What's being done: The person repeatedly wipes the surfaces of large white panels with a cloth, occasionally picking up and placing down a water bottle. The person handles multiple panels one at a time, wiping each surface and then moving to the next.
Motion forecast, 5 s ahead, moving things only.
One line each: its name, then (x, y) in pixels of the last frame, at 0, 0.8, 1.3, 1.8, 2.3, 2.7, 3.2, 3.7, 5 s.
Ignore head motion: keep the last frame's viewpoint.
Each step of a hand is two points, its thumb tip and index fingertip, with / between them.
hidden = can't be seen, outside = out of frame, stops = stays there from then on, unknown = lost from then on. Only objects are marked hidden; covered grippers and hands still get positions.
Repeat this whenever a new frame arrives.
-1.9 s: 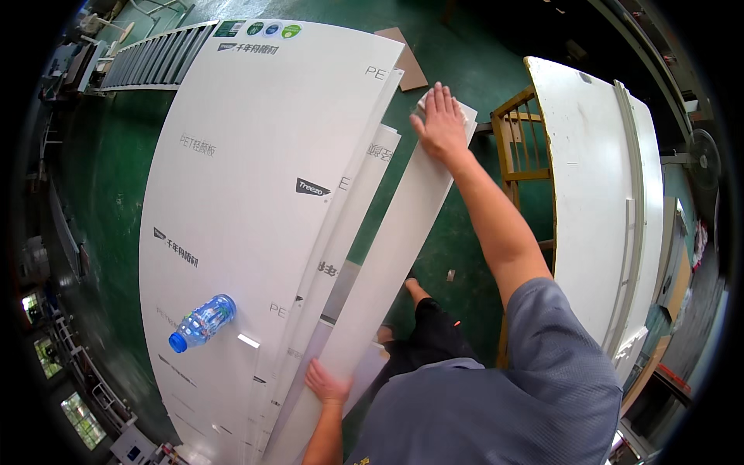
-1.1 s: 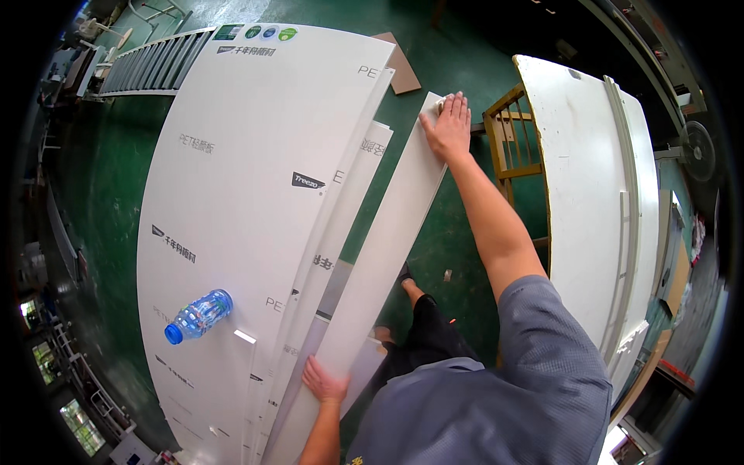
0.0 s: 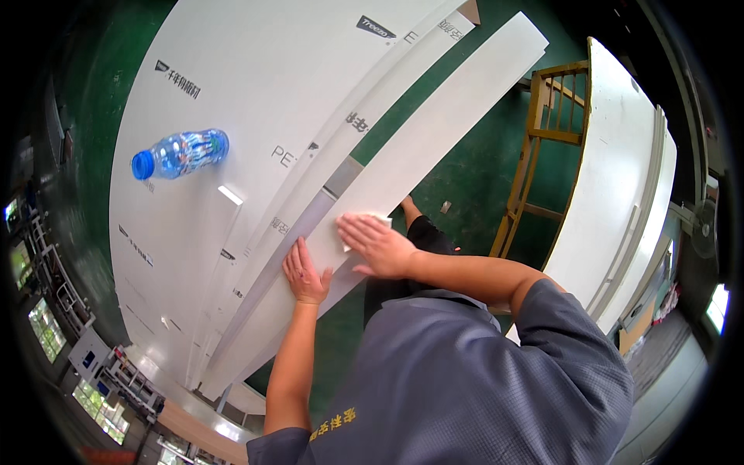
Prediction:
white wiping cloth: (363, 230) (346, 196) (257, 310) (253, 332) (277, 319) (248, 335) (225, 362) (215, 386) (258, 379)
long white panel strip: (372, 200) (288, 272) (288, 272) (276, 311) (269, 325) (252, 341) (237, 358) (229, 367) (265, 356)
left hand: (335, 265)/(299, 237) (315, 352)/(296, 352) (291, 363)/(279, 356) (245, 352)/(258, 343) (228, 377)/(237, 370) (222, 383)/(229, 376) (217, 396)/(222, 387) (213, 385)/(220, 381) (242, 392)/(245, 388)
right hand: (360, 263)/(348, 221) (319, 235)/(313, 200) (266, 314)/(246, 294) (261, 340)/(242, 323) (284, 328)/(271, 315) (253, 343)/(244, 331) (230, 365)/(218, 356) (225, 395)/(213, 388) (256, 376)/(255, 374)

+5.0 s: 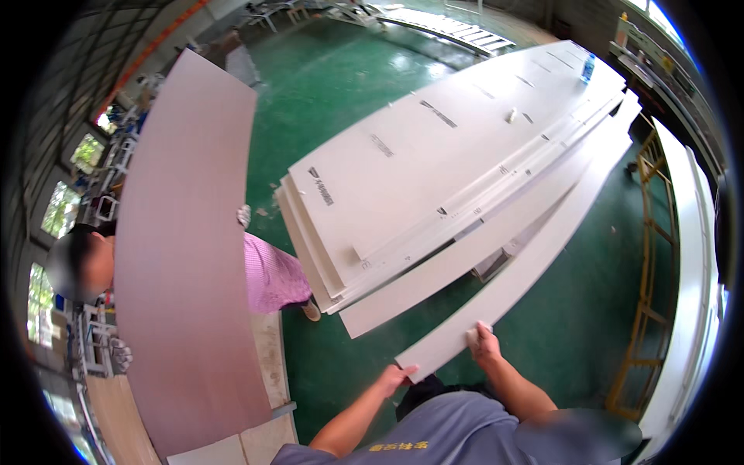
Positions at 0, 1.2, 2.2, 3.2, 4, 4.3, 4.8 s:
white wiping cloth: (472, 338) hidden hidden (618, 400) (662, 377) (680, 333) (650, 247)
long white panel strip: (529, 265) (657, 269) (706, 301) (664, 329) (695, 196) stops
left hand: (417, 367)/(416, 368) (641, 292)/(640, 303) (695, 301)/(694, 307) (687, 305)/(681, 305) (626, 284)/(624, 282) (605, 277)/(604, 278) (550, 285)/(546, 290)
right hand: (480, 322)/(473, 325) outside unknown

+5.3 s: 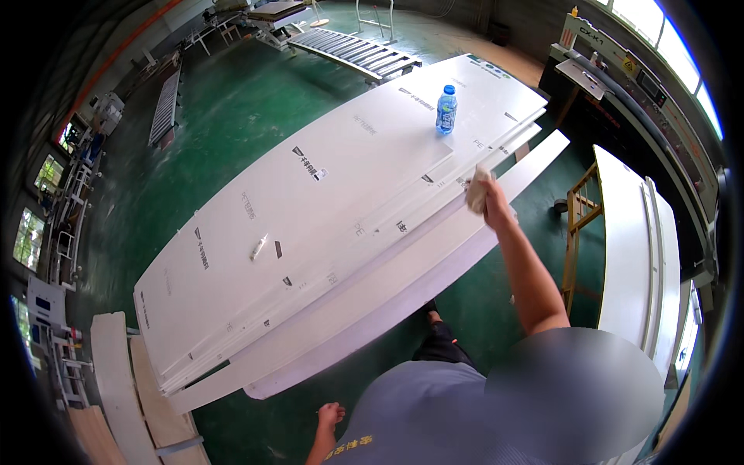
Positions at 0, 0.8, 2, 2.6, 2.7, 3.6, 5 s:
white wiping cloth: (477, 191) (450, 53) (468, 218) (416, 278) (405, 284) (426, 269) (548, 144)
long white panel strip: (389, 273) (389, 273) (412, 286) (393, 318) (388, 320) (413, 289) (454, 280)
blue plastic water bottle: (446, 112) (449, 78) (448, 112) stops
left hand: (333, 404)/(336, 405) (374, 376)/(377, 380) (369, 337)/(351, 306) (372, 338)/(351, 309) (370, 340)/(349, 311) (382, 322)/(362, 297) (426, 306)/(391, 267)
right hand: (471, 183)/(467, 173) (447, 56)/(448, 56) (461, 223)/(461, 211) (400, 291)/(403, 262) (394, 302)/(392, 273) (406, 297)/(401, 269) (535, 148)/(546, 142)

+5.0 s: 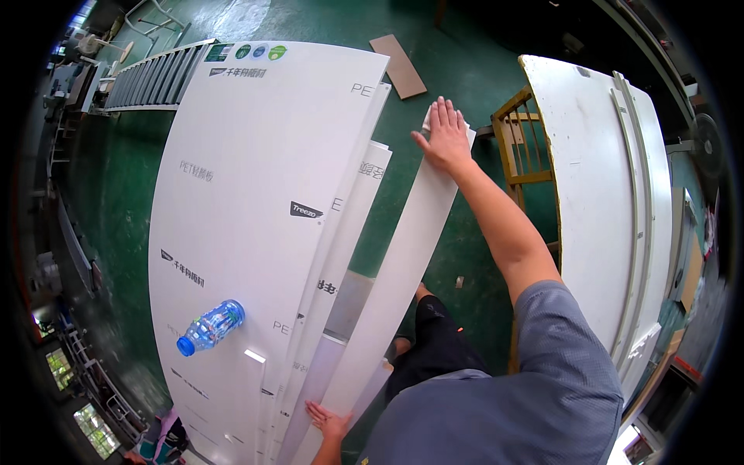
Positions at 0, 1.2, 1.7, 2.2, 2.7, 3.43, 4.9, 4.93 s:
white wiping cloth: (435, 120) (375, 353) (339, 363) (307, 447) (314, 444) (311, 440) (298, 463) (296, 464)
long white panel strip: (386, 302) (351, 370) (377, 327) stops
left hand: (354, 415)/(308, 402) (358, 399)/(315, 393) outside outside outside outside outside outside
right hand: (408, 147)/(429, 113) (379, 383)/(357, 360) (339, 371)/(323, 353) (319, 454)/(299, 445) (321, 452)/(303, 441) (318, 444)/(299, 436) (302, 464)/(287, 459) outside/(286, 462)

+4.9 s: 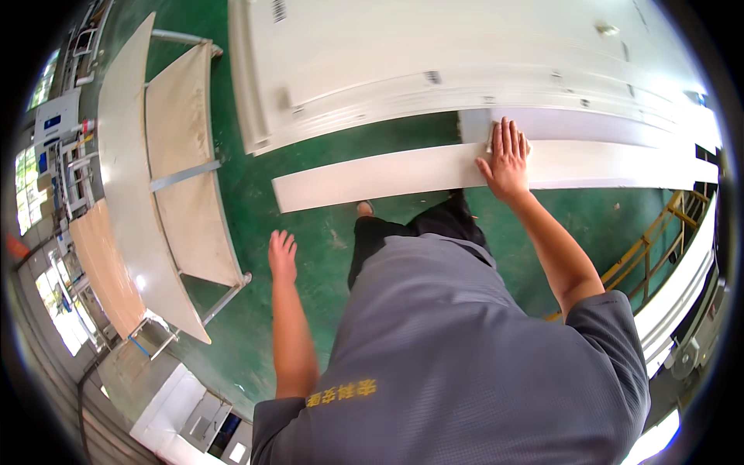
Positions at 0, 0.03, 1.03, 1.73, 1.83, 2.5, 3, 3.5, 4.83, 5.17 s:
white wiping cloth: (507, 148) (492, 146) (328, 192) (314, 185) (328, 186) (501, 166) (390, 214) (402, 287) hidden hidden
long white panel strip: (511, 165) (511, 165) (429, 168) (439, 169) (448, 167) (506, 165) (554, 184) (575, 239) (592, 372) (613, 361)
left hand: (274, 234)/(279, 229) (271, 230)/(278, 225) (283, 182)/(316, 193) (282, 180)/(314, 191) (281, 181)/(311, 192) (326, 204)/(329, 167) (323, 219)/(349, 186) (393, 267)/(414, 239) (583, 370)/(579, 365) (600, 357)/(596, 352)
right hand: (480, 158)/(500, 123) (466, 160)/(484, 124) (315, 217)/(313, 180) (307, 228)/(305, 193) (322, 226)/(324, 191) (489, 182)/(494, 164) (411, 193)/(395, 189) (415, 258)/(417, 257) (456, 404)/(463, 419) (495, 405)/(500, 416)

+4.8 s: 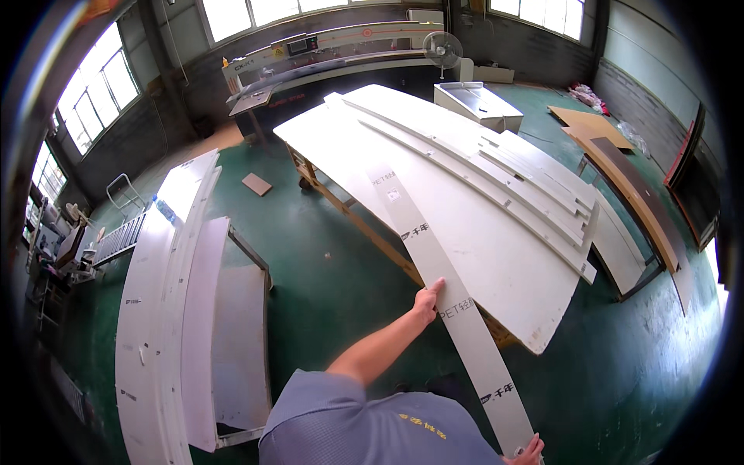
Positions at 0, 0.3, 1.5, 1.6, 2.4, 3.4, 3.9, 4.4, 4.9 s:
white wiping cloth: hidden hidden (329, 247) (319, 247) (181, 264) (192, 300) (255, 305) (256, 292) (248, 281)
long white panel strip: (436, 265) (432, 218) (406, 160) stops
shorter narrow white strip: (200, 381) (200, 381) (200, 381) (200, 381) (200, 381) (246, 348) (289, 378) (294, 364) (290, 356)
small white glue bottle: (143, 355) (143, 355) (143, 355) (143, 355) (143, 355) (153, 367) (151, 376) (161, 366) (195, 343)
small dark scraper blade: hidden hidden (146, 346) (146, 346) (146, 346) (158, 359) (157, 365) (171, 354) (200, 336)
left hand: (441, 279)/(443, 284) (442, 236)/(441, 244) (327, 246)/(329, 245) (316, 249)/(318, 247) (176, 346)/(167, 348) (163, 366)/(164, 369) (159, 372)/(158, 374) (176, 356)/(171, 357) (190, 359)/(176, 357)
right hand: (503, 456)/(538, 434) (522, 390)/(548, 365) (319, 231)/(316, 226) (311, 232)/(308, 227) (187, 269)/(181, 268) (197, 295)/(189, 296) (259, 301)/(254, 300) (261, 286)/(258, 285) (258, 278)/(248, 276)

